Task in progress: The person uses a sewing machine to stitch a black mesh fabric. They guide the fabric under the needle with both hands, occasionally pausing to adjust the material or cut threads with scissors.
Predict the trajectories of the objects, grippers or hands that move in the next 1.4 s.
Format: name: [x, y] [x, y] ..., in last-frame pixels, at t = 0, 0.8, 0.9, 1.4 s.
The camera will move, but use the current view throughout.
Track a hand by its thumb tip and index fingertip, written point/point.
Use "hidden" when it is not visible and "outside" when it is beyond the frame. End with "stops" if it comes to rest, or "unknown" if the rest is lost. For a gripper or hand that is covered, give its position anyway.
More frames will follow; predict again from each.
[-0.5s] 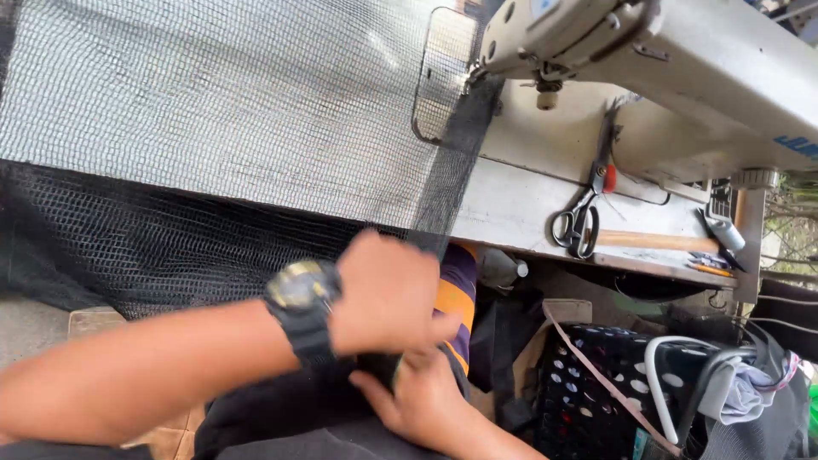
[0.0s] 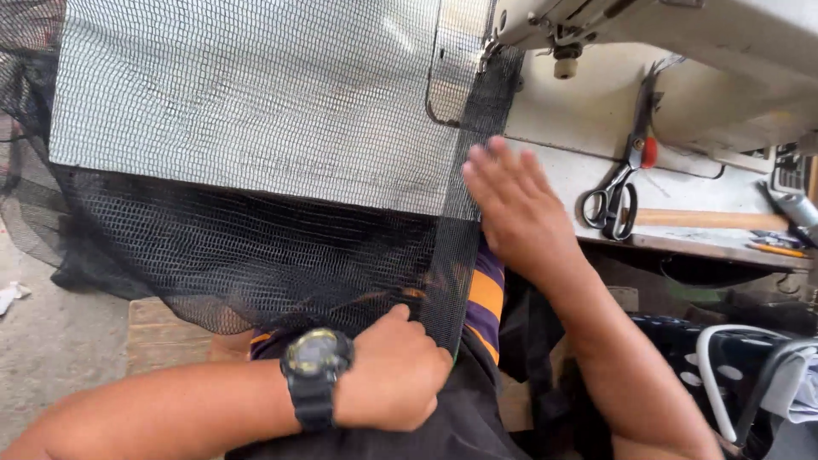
black mesh fabric: [281, 172] [300, 173] [300, 175] [298, 168]
left hand: [435, 392]/[420, 374] [477, 207]/[479, 129] [477, 205]/[477, 129] [478, 202]/[483, 119]
right hand: [497, 211]/[466, 177] [475, 352]/[434, 313] [493, 344]/[458, 295] [482, 145]/[491, 107]

